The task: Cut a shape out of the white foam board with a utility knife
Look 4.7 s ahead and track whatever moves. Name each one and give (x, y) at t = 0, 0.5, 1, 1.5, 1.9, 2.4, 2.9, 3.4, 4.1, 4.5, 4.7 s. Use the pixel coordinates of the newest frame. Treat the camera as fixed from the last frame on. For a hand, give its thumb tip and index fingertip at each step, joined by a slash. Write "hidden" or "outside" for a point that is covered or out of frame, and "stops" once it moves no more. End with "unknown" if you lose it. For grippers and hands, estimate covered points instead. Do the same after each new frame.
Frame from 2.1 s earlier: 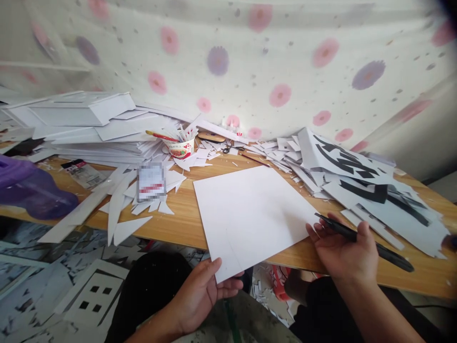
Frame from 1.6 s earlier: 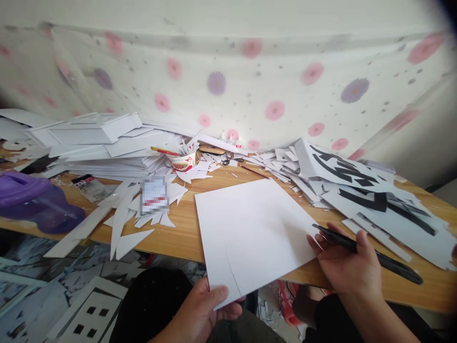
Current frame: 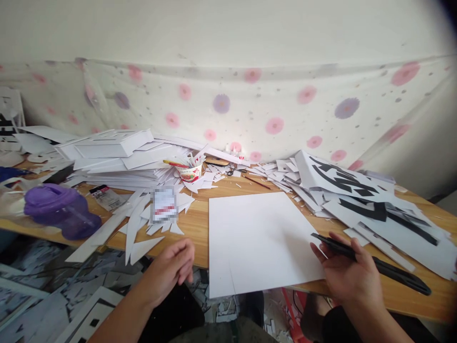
white foam board: (260, 240) (260, 240) (260, 240) (260, 240) (260, 240) (260, 240) (260, 240) (260, 240) (260, 237) (263, 229) (262, 232)
black utility knife: (373, 264) (380, 264) (417, 272) (405, 269) (418, 275) (410, 271) (392, 267) (382, 266) (391, 273) (330, 262) (290, 273)
left hand: (194, 247)/(186, 264) (215, 232)/(209, 239) (223, 189)/(219, 196) (202, 209)/(205, 225) (209, 211)/(206, 217) (206, 216)/(203, 220) (192, 223)/(199, 243) (197, 272)/(192, 296) (230, 280)/(233, 277) (247, 278)/(249, 295) (230, 286)/(227, 303)
right hand: (349, 240)/(338, 237) (359, 242)/(345, 239) (392, 245)/(372, 237) (382, 245)/(366, 239) (402, 253)/(379, 241) (395, 252)/(371, 239) (395, 255)/(371, 242) (378, 252)/(367, 247) (368, 250)/(351, 242) (324, 245)/(298, 241) (255, 255)/(257, 244)

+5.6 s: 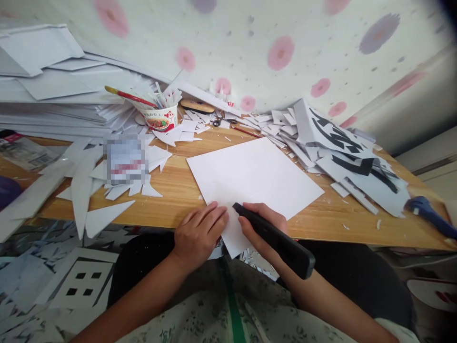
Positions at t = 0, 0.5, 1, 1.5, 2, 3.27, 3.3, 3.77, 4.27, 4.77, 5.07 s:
white foam board: (253, 189) (250, 189) (251, 190) (252, 191) (258, 191) (260, 198) (261, 200) (264, 201) (268, 220) (273, 193) (259, 191)
black utility knife: (275, 239) (268, 250) (271, 254) (278, 262) (297, 276) (361, 281) (361, 280) (340, 257) (370, 271) (382, 271) (360, 241)
left hand: (220, 225)/(232, 216) (224, 218)/(231, 214) (225, 218)/(230, 214) (226, 217)/(228, 216) (224, 216)/(229, 215) (215, 239)/(228, 226) (214, 240)/(227, 227) (205, 257)/(216, 254) (200, 254)/(205, 250) (187, 186)/(184, 176) (213, 220)/(207, 193)
right hand: (242, 221)/(243, 209) (241, 227)/(237, 216) (244, 234)/(238, 221) (252, 241)/(244, 228) (264, 251)/(255, 238) (311, 260)/(302, 244) (311, 259)/(303, 243) (315, 250)/(311, 237) (329, 251)/(322, 236) (342, 249)/(332, 237) (317, 230)/(307, 217)

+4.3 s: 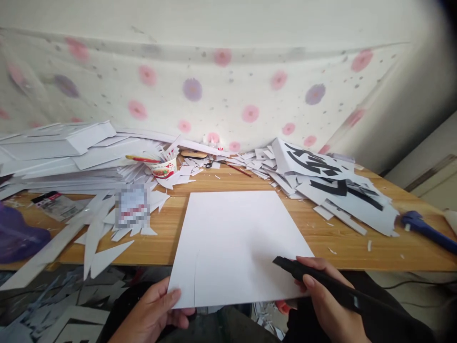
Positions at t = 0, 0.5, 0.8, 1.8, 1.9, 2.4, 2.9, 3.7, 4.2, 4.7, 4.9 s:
white foam board: (239, 246) (243, 221) (238, 221) stops
black utility knife: (343, 294) (344, 289) (322, 260) (224, 206) (223, 206) (222, 216) (224, 218) (229, 219) (230, 220) (234, 220) (234, 220)
left hand: (185, 285)/(193, 285) (179, 222)/(178, 214) (202, 253)/(198, 227) (193, 264)/(196, 236) (193, 263)/(196, 236) (194, 266)/(196, 237) (191, 264)/(196, 236) (191, 263)/(196, 237) (190, 262)/(196, 236) stops
right hand: (304, 276)/(299, 261) (310, 270)/(302, 259) (288, 254)/(281, 242) (205, 217)/(199, 210) (205, 217)/(199, 211) (205, 222)/(197, 216) (207, 226)/(197, 219) (214, 227)/(203, 219) (215, 228)/(205, 221) (218, 227)/(208, 221) (220, 229)/(210, 221)

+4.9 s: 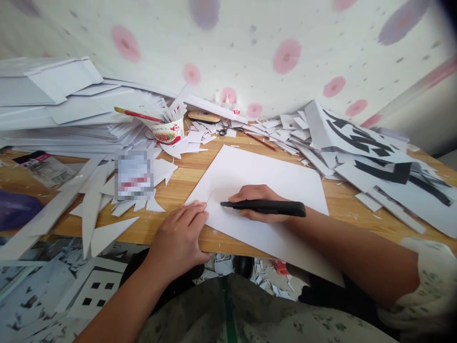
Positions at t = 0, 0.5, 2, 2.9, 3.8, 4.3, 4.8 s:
white foam board: (261, 203) (261, 202) (264, 201) (265, 206) (253, 209) (258, 203) (253, 215)
black utility knife: (264, 206) (278, 211) (301, 217) (435, 256) (419, 266) (388, 220) (372, 197)
left hand: (203, 242)/(209, 217) (204, 243)/(209, 217) (204, 241)/(209, 216) (204, 244)/(209, 219) (189, 229)/(184, 219) (198, 244)/(191, 226) (196, 271)/(196, 259)
right hand: (243, 215)/(231, 205) (254, 220)/(240, 209) (275, 224)/(260, 215) (360, 228)/(352, 216) (357, 232)/(348, 219) (347, 201)/(340, 196) (335, 187)/(329, 183)

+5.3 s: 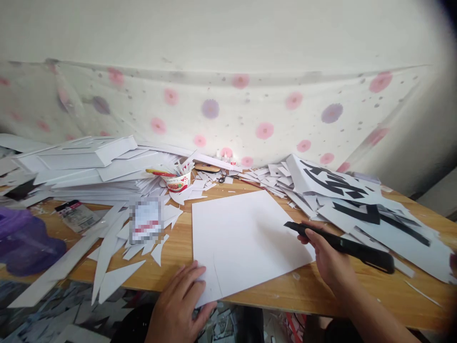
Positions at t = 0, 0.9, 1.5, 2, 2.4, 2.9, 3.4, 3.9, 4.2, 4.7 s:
black utility knife: (341, 245) (291, 294) (285, 290) (282, 278) (284, 289) (288, 297) (296, 313) (304, 326) (309, 340) outside
left hand: (208, 295)/(207, 289) (228, 292)/(238, 272) (226, 289)/(238, 272) (227, 288)/(238, 272) (225, 287)/(237, 272) (224, 292)/(237, 271) (223, 294)/(236, 271) (223, 295)/(236, 271) (221, 297)/(236, 271) (218, 301)/(234, 271)
right hand: (306, 229)/(304, 222) (255, 273)/(252, 259) (251, 274)/(247, 259) (251, 270)/(243, 257) (254, 277)/(243, 259) (258, 284)/(247, 265) (263, 291)/(252, 273) (268, 302)/(257, 280) (272, 309)/(260, 285) (274, 317)/(263, 295)

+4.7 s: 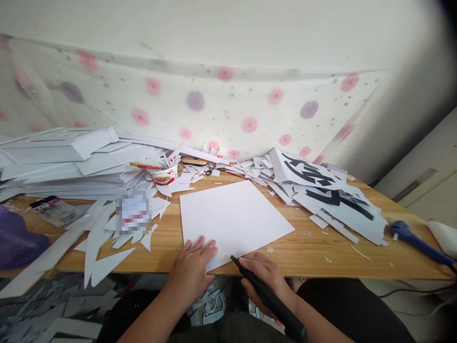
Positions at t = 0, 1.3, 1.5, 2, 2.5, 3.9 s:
black utility knife: (270, 298) (263, 290) (263, 291) (255, 283) (272, 294) (258, 248)
left hand: (204, 273)/(218, 249) (202, 276)/(217, 249) (202, 276)/(218, 250) (201, 275)/(218, 249) (210, 271)/(219, 249) (214, 260)/(220, 246)
right hand: (248, 278)/(239, 262) (246, 280)/(238, 264) (245, 280)/(239, 265) (243, 279)/(238, 262) (247, 277)/(240, 263) (234, 246)/(229, 236)

